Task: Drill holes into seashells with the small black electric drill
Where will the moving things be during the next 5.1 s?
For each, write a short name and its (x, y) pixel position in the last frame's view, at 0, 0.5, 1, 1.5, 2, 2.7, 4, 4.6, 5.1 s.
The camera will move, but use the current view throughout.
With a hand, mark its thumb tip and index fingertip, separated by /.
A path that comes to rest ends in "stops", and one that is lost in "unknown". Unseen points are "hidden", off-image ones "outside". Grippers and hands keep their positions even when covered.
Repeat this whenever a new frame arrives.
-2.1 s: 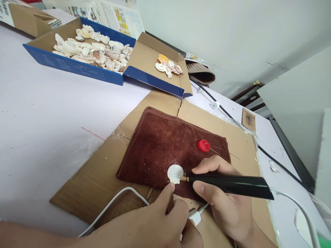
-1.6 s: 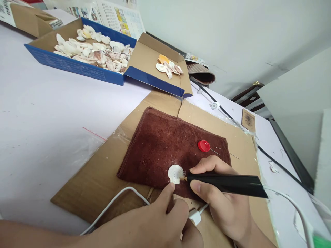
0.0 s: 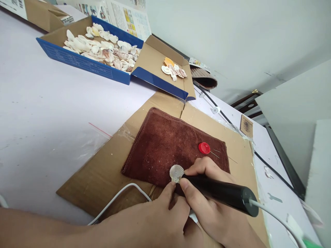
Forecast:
small black electric drill: (216, 191) (222, 196) (223, 189) (221, 183) (218, 189) (249, 181) (264, 194) (247, 200) (242, 197)
left hand: (185, 233)/(188, 222) (185, 239)/(184, 223) (178, 238)/(185, 224) (176, 224)/(186, 222) (182, 229)/(177, 231) (181, 221)/(177, 235) (183, 233)/(182, 229) (182, 229)/(178, 234) (196, 238)/(203, 230)
right hand: (184, 177)/(188, 185) (186, 178)/(191, 187) (187, 174)/(191, 180) (188, 171)/(192, 179) (185, 177)/(190, 184) (210, 167)/(211, 171) (224, 171)/(228, 168) (217, 180)/(222, 180) (216, 182)/(220, 180)

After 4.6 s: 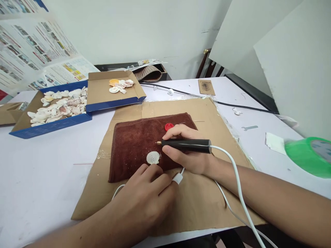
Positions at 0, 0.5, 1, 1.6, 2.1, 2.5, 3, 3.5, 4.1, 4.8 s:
small black electric drill: (185, 145) (184, 146) (189, 137) (177, 148) (172, 163) (164, 160) (123, 168) (127, 168) (135, 175) (133, 174)
thin L-shaped hex key: (199, 121) (199, 121) (199, 121) (199, 121) (199, 121) (199, 121) (199, 122) (190, 106) (142, 150) (143, 150)
left hand: (170, 191)/(170, 197) (175, 190)/(181, 183) (138, 148)/(140, 141) (144, 146)/(149, 147) (149, 154)/(153, 157) (144, 153)/(145, 155) (126, 129)/(129, 138) (131, 132)/(136, 138) (139, 136)/(149, 148) (139, 135)/(146, 152)
right hand: (163, 145)/(165, 144) (163, 147)/(165, 145) (169, 141)/(170, 132) (167, 158)/(159, 138) (158, 163)/(156, 161) (165, 148)/(161, 140) (196, 121)/(199, 122) (188, 107)/(189, 111) (158, 147)/(134, 150) (155, 152)/(133, 153)

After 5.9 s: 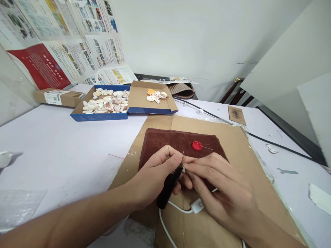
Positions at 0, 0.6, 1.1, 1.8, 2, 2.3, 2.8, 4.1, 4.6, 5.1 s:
small black electric drill: (169, 187) (168, 189) (166, 190) (169, 196) (170, 192) (171, 195) (168, 197) (166, 180) (164, 176) (166, 190)
thin L-shaped hex key: (184, 169) (183, 168) (184, 171) (190, 172) (188, 173) (190, 174) (191, 174) (191, 165) (184, 171) (187, 172)
small flat metal wrench: (288, 172) (288, 172) (288, 172) (288, 172) (288, 172) (288, 172) (292, 174) (284, 155) (209, 158) (208, 158)
left hand: (183, 151)/(182, 166) (184, 151)/(182, 167) (186, 154)/(184, 170) (199, 164)/(191, 171) (197, 167)/(191, 172) (192, 166)/(188, 176) (194, 166)/(188, 179) (192, 171)/(193, 166) (187, 174)/(187, 175) (192, 195)/(197, 186)
right hand: (195, 170)/(185, 170) (193, 171)/(181, 171) (192, 175)/(181, 177) (197, 175)/(189, 178) (188, 174)/(203, 177) (215, 167)/(219, 157) (278, 170)/(273, 163) (285, 151)/(278, 157) (190, 168)/(186, 149) (190, 167)/(184, 181)

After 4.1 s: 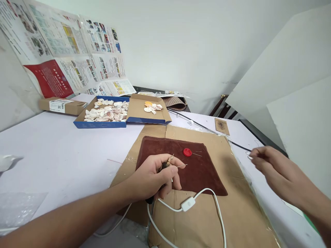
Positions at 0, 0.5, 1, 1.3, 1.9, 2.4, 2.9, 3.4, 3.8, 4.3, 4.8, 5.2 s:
small black electric drill: (159, 179) (158, 175) (158, 185) (158, 186) (159, 182) (162, 184) (166, 186) (164, 191) (165, 191) (165, 187) (169, 188) (164, 184)
thin L-shaped hex key: (179, 167) (174, 171) (175, 171) (173, 167) (173, 171) (175, 176) (177, 184) (174, 189) (174, 189) (175, 187) (182, 186) (183, 188)
small flat metal wrench: (250, 158) (192, 159) (192, 159) (191, 159) (191, 159) (185, 168) (181, 175) (181, 178) (181, 179) (179, 176) (177, 178) (185, 174)
left hand: (179, 170)/(182, 167) (176, 172)/(176, 174) (179, 187)/(182, 181) (183, 175)/(182, 175) (187, 173)/(182, 176) (192, 178)/(183, 182) (194, 191)/(184, 173) (197, 202)/(182, 154) (194, 205)/(182, 153) (194, 199)/(184, 156) (193, 188)/(190, 164) (190, 178)/(184, 169)
right hand: (252, 155)/(247, 159) (179, 168)/(176, 153) (178, 166)/(174, 178) (183, 168)/(171, 176) (191, 162)/(183, 160) (193, 165)/(183, 165) (188, 171)/(185, 178) (187, 171)/(184, 179) (186, 173)/(182, 182) (181, 172)/(183, 182) (185, 172)/(186, 183) (183, 183)/(180, 178)

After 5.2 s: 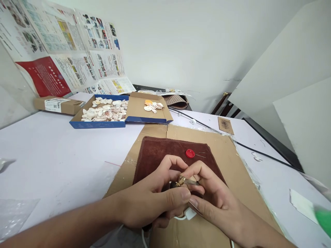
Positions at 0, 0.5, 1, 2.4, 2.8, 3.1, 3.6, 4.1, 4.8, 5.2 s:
small black electric drill: (167, 193) (165, 198) (167, 201) (170, 193) (187, 204) (187, 202) (187, 203) (175, 194) (174, 188) (175, 191)
thin L-shaped hex key: (188, 198) (199, 216) (197, 226) (191, 224) (185, 225) (189, 213) (192, 210) (192, 198) (191, 188) (188, 188)
small flat metal wrench: (190, 182) (194, 189) (197, 194) (196, 190) (199, 191) (199, 188) (202, 187) (203, 184) (218, 177) (215, 173)
left hand: (198, 188)/(188, 175) (196, 201)/(189, 184) (198, 210)/(191, 191) (194, 195)/(196, 183) (192, 194)/(200, 186) (193, 186)/(190, 198) (190, 197)/(189, 198) (190, 194)/(190, 199) (187, 180)/(185, 187) (190, 179)/(185, 190)
right hand: (189, 193)/(184, 185) (199, 207)/(195, 196) (198, 220)/(196, 199) (192, 241)/(199, 200) outside/(200, 194) (197, 234)/(199, 191) (195, 218)/(203, 192) (190, 188)/(204, 191) (190, 181)/(195, 171) (197, 175)/(195, 170)

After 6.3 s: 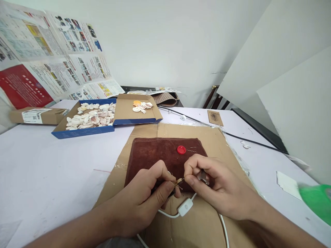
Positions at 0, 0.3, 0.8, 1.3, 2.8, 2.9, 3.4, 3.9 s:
thin L-shaped hex key: (179, 187) (181, 191) (183, 195) (182, 193) (180, 187) stops
small flat metal wrench: (203, 178) (196, 178) (192, 182) (192, 178) (201, 185) (200, 187) (201, 186) (199, 174)
left hand: (174, 179)/(175, 193) (174, 182)/(175, 194) (177, 187)/(176, 199) (174, 185)/(173, 196) (176, 178)/(176, 192) (177, 177)/(176, 193) (179, 178)/(175, 194) (176, 178)/(174, 195)
right hand: (185, 176)/(191, 181) (182, 182)/(188, 185) (186, 181)/(193, 189) (177, 180)/(190, 186) (190, 181)/(185, 184) (189, 180)/(186, 185) (189, 180)/(192, 188) (195, 178)/(189, 179)

